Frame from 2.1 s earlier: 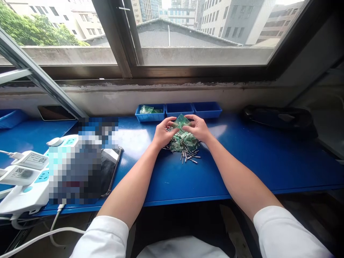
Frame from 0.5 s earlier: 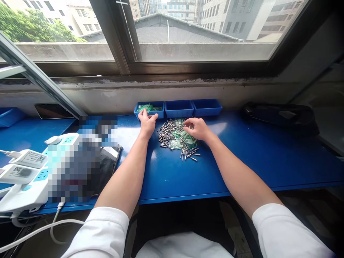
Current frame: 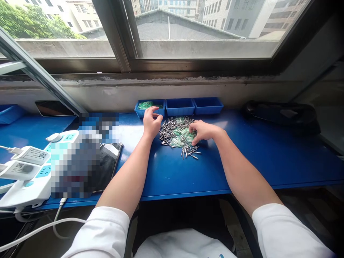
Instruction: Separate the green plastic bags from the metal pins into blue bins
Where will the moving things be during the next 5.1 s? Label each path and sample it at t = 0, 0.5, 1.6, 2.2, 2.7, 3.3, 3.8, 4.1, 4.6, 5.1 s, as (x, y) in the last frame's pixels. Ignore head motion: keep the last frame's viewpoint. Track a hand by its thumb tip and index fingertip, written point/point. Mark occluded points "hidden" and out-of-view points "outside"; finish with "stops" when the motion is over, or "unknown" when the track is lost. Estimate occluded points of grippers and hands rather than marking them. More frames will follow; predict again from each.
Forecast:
green plastic bag: (189, 135) (188, 133) (181, 124) (181, 117) (150, 100) (146, 105) stops
green plastic bag: hidden hidden hidden hidden hidden (186, 131) (187, 131) (187, 130) (184, 123) (181, 124)
left hand: (159, 116)/(157, 107) (171, 122)/(172, 116) (173, 125)/(178, 124) (177, 121)/(177, 118) (165, 113)/(152, 99) (166, 118)/(165, 112) (183, 135)/(187, 131) (184, 136)/(186, 136) (184, 130)/(183, 127) (180, 126)/(180, 123)
right hand: (193, 145)/(191, 134) (192, 143)/(191, 133) (184, 125)/(184, 126) (182, 121)/(183, 118) (188, 121)/(187, 120) (190, 130)/(184, 127) (189, 139)/(185, 129) (188, 140)/(187, 131) (185, 127)/(187, 119) (183, 126)/(185, 124)

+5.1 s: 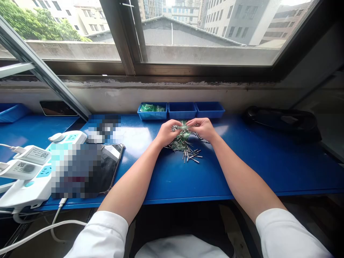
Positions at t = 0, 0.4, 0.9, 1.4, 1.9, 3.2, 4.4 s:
green plastic bag: (183, 128) (183, 129) (182, 127) (183, 121) (156, 107) (144, 107) (151, 108)
left hand: (182, 129)/(182, 126) (176, 126)/(181, 124) (180, 127)/(182, 125) (181, 125)/(182, 121) (168, 118)/(159, 105) (156, 117)/(142, 106) (176, 131)/(179, 132)
right hand: (186, 129)/(188, 128) (187, 130)/(185, 131) (185, 128)/(187, 126) (187, 122)/(190, 122) (189, 125)/(188, 126) (187, 130)/(186, 131) (187, 135)/(180, 132)

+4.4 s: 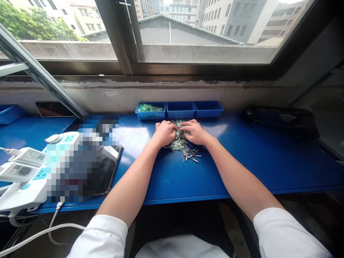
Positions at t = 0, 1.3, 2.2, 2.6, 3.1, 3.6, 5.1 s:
green plastic bag: (180, 133) (179, 128) (181, 126) (181, 121) (160, 107) (153, 107) (152, 107)
left hand: (174, 131)/(178, 132) (176, 125)/(174, 128) (177, 127)/(180, 124) (178, 123)/(177, 121) (165, 119)/(162, 108) (165, 119)/(152, 103) (179, 135)/(185, 130)
right hand: (185, 134)/(179, 132) (182, 131)/(181, 126) (184, 127)/(185, 126) (184, 123)/(187, 122) (192, 121)/(192, 123) (190, 123)/(191, 122) (183, 128)/(186, 119)

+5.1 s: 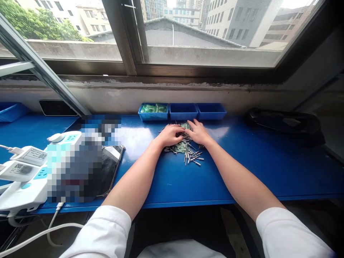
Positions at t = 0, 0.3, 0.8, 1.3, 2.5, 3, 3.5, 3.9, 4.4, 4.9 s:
green plastic bag: (185, 126) (186, 128) (187, 130) (186, 126) (185, 123) (153, 105) (154, 108) stops
left hand: (182, 137)/(187, 132) (181, 136)/(186, 133) (182, 135)/(184, 130) (183, 131)/(183, 124) (182, 126)/(184, 127) (163, 116)/(155, 106) (164, 122)/(153, 111) (165, 123)/(158, 110) (181, 133)/(180, 130) (181, 133)/(181, 129)
right hand: (186, 129)/(188, 121) (186, 129)/(186, 124) (187, 131)/(187, 127) (187, 127)/(188, 122) (188, 123)/(189, 121) (193, 126)/(191, 123) (191, 129)/(189, 125) (191, 129)/(189, 124) (187, 132)/(186, 130) (186, 130)/(185, 131)

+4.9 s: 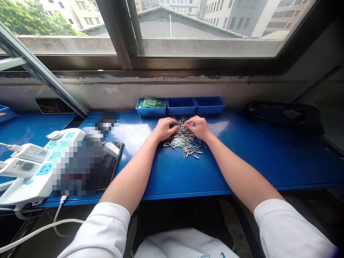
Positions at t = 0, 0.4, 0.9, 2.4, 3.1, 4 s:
single metal pin: (182, 125) (183, 121) (182, 118) hidden (190, 117) (185, 104)
left hand: (179, 127)/(179, 124) (183, 124)/(182, 127) (182, 124)/(182, 126) (173, 120)/(172, 116) (171, 121)/(173, 120) (171, 121)/(173, 121)
right hand: (184, 124)/(184, 125) (184, 118)/(188, 129) (183, 120)/(183, 123) (185, 120)/(187, 108) (190, 116)/(188, 116) (188, 106)/(186, 107)

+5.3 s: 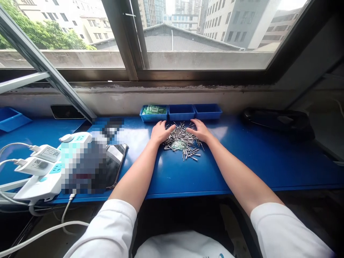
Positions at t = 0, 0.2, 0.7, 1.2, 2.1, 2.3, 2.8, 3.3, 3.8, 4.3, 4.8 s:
pile of metal pins: (182, 138) (181, 138) (181, 134) (182, 128) stops
left hand: (174, 125)/(166, 121) (177, 137)/(166, 122) (181, 148)/(172, 122) (184, 137)/(175, 120) (178, 125)/(176, 121) (165, 119)/(159, 111) (165, 123)/(156, 112) (171, 124)/(173, 122) (175, 124)/(176, 121) (180, 125)/(181, 127) (179, 121)/(179, 122)
right hand: (187, 129)/(191, 119) (187, 151)/(191, 125) (181, 144)/(189, 120) (181, 132)/(184, 122) (183, 127)/(184, 127) (191, 120)/(192, 116) (198, 123)/(203, 111) (191, 125)/(188, 125) (190, 123)/(189, 125) (183, 124)/(184, 124) (186, 121)/(185, 120)

